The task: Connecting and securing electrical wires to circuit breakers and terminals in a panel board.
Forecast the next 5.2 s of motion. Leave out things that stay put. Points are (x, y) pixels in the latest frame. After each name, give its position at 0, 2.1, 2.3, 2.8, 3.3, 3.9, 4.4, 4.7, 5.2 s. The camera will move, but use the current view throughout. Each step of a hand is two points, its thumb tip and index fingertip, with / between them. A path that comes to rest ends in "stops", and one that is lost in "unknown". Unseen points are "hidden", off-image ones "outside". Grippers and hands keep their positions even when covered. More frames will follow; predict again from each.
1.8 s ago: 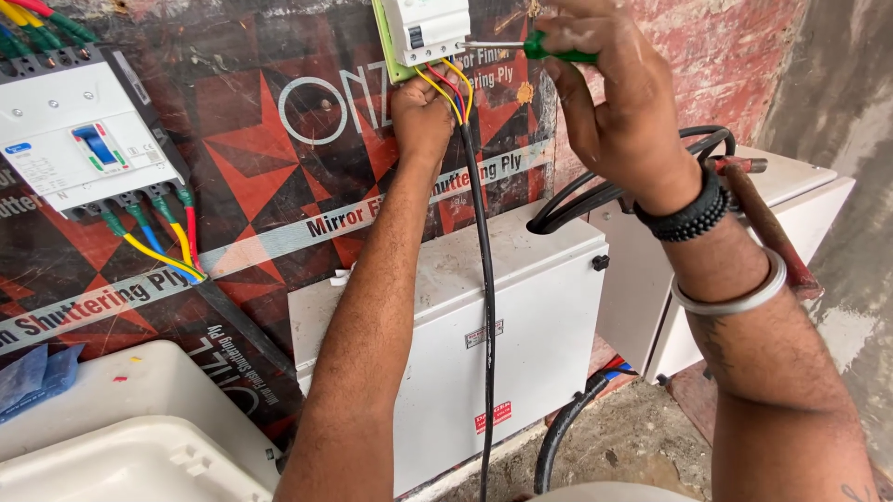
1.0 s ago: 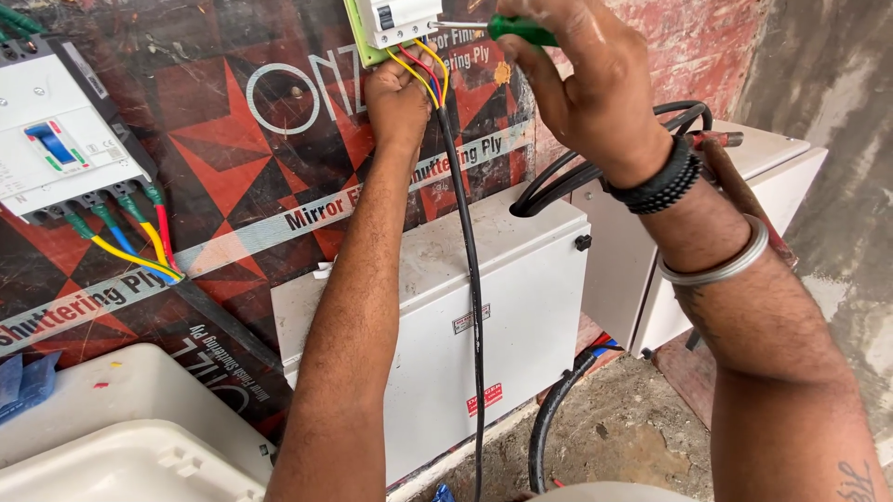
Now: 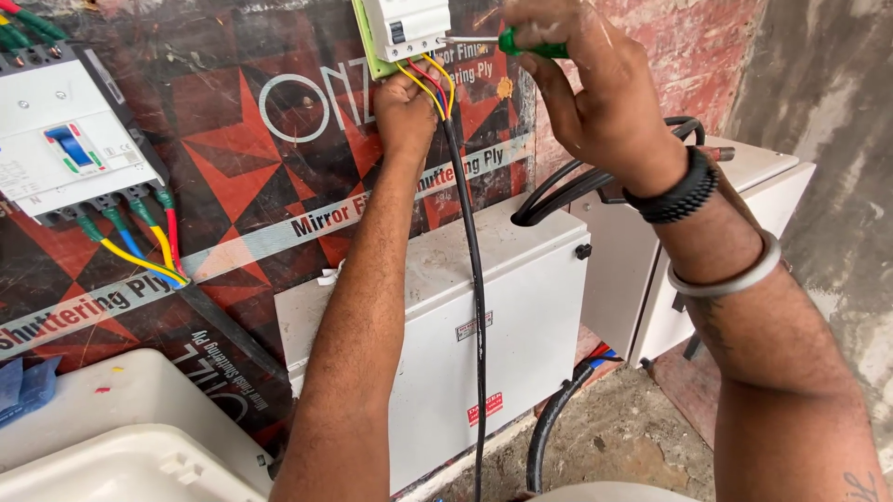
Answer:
green-handled screwdriver: (502, 40) (461, 44) (465, 42) (469, 36) (479, 32) (470, 53) (466, 47) (480, 42) hidden
left hand: (437, 72)/(442, 64) (429, 78)/(433, 65) (435, 70)/(437, 57) (438, 67)/(438, 56) (436, 67)/(438, 57) (435, 73)/(439, 63) (429, 72)/(433, 59) (427, 87)/(433, 65) (588, 60)/(538, 5)
right hand: (524, 49)/(537, 25) (493, 54)/(472, 26) (523, 75)/(524, 49) (513, 62)/(529, 41) (530, 63)/(545, 36) (513, 86)/(539, 58) (522, 70)/(522, 48) (502, 59)/(517, 57) (431, 44)/outside

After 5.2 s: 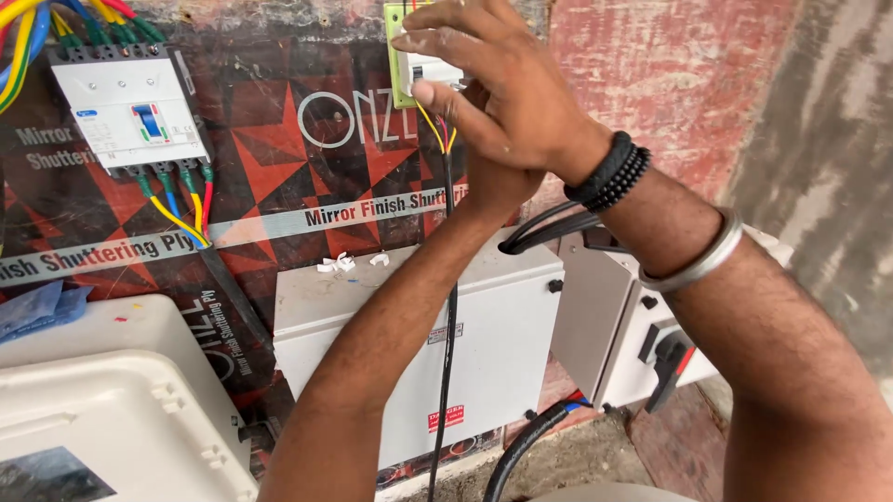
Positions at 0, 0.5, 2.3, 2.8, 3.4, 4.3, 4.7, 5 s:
green-handled screwdriver: hidden hidden hidden (516, 91) (484, 116) (500, 125) (509, 110) (456, 121)
left hand: (564, 123)/(526, 76) (549, 127)/(539, 74) (551, 161)/(521, 112) (543, 164)/(513, 100) (523, 169)/(488, 113) (487, 122)/(486, 94) (499, 125)/(489, 91) (477, 133)/(462, 96)
right hand: (424, 97)/(416, 55) (473, 133)/(481, 38) unknown

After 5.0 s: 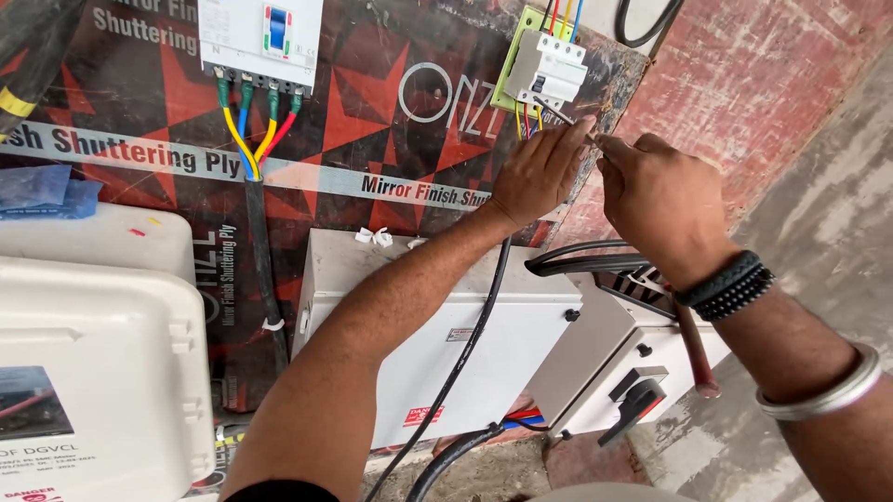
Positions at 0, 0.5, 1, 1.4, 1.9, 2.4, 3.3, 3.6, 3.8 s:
green-handled screwdriver: (589, 137) (587, 152) (605, 137) (577, 132) (586, 149) (610, 119) (614, 65) (638, 63) (620, 69)
left hand: (583, 152)/(589, 115) (572, 146)/(570, 111) (583, 142)/(579, 104) (575, 140)/(571, 105) (573, 144)/(565, 105) (601, 139)/(589, 82) (589, 101)/(562, 41) (576, 79)/(552, 24) (576, 84)/(556, 33)
right hand: (608, 161)/(605, 147) (597, 180)/(584, 139) (605, 139)/(605, 137) (589, 150)/(591, 137) (590, 171)/(583, 135) (608, 118)/(615, 113) (637, 100)/(634, 67) (644, 90)/(634, 49) (649, 86)/(654, 67)

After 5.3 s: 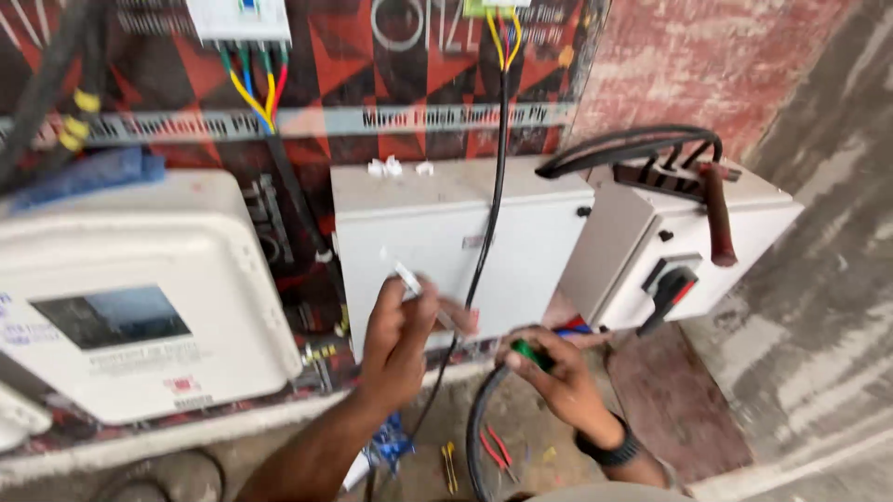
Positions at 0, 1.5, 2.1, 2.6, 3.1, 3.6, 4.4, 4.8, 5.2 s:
green-handled screwdriver: (505, 339) (513, 355) (529, 254) outside hidden hidden outside outside outside
left hand: (422, 307)/(434, 298) (501, 316)/(499, 309) (473, 211)/(478, 213) outside outside outside outside outside outside
right hand: (516, 365)/(511, 349) (502, 370)/(510, 342) (563, 298)/(568, 274) outside unknown

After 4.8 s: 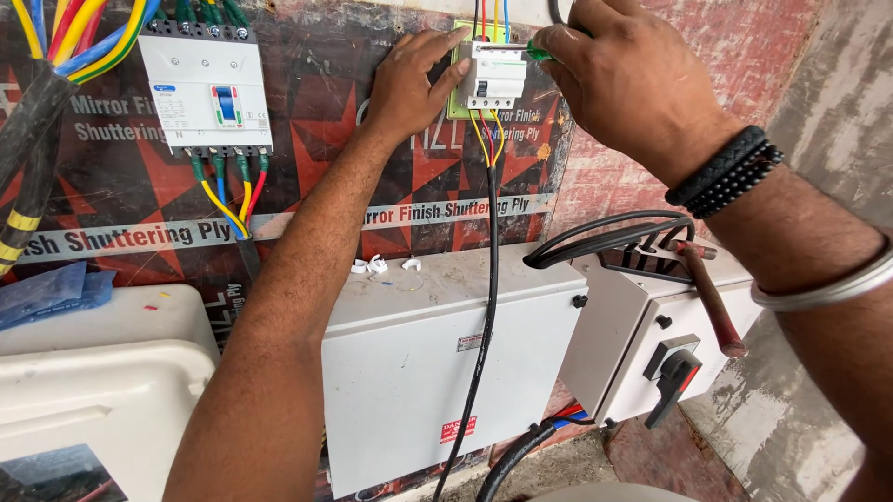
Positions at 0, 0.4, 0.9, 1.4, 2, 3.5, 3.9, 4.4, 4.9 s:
green-handled screwdriver: (530, 50) (490, 46) (519, 52) (542, 70) (542, 69) (563, 76) (552, 68) (542, 66) (560, 59)
left hand: (469, 70)/(463, 35) (484, 84)/(458, 31) (479, 91)/(453, 41) stops
right hand: (556, 58)/(555, 42) (531, 70)/(528, 39) (522, 56)/(539, 53) (550, 93)/(564, 77) (562, 98)/(559, 74) (584, 88)/(597, 97) (570, 63)/(594, 80) (566, 95)/(577, 65) (580, 44)/(605, 59)

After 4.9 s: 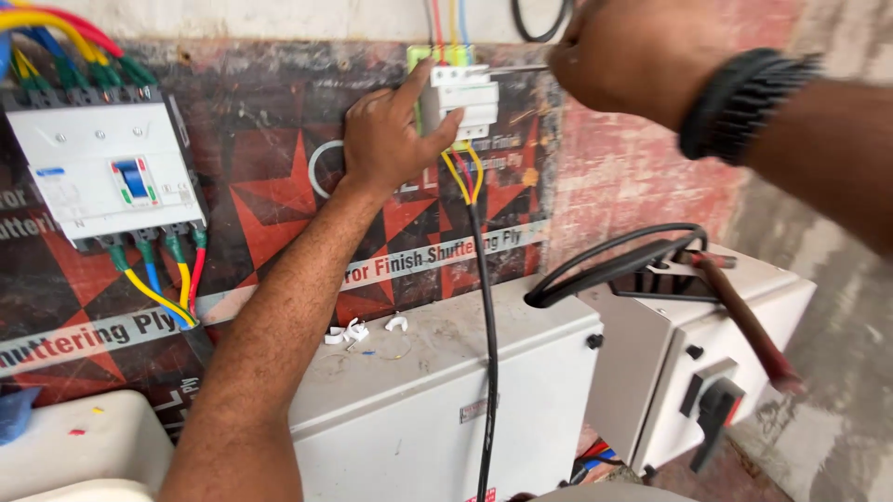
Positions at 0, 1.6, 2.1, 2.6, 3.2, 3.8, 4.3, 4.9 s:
green-handled screwdriver: (544, 67) hidden hidden outside outside outside outside outside

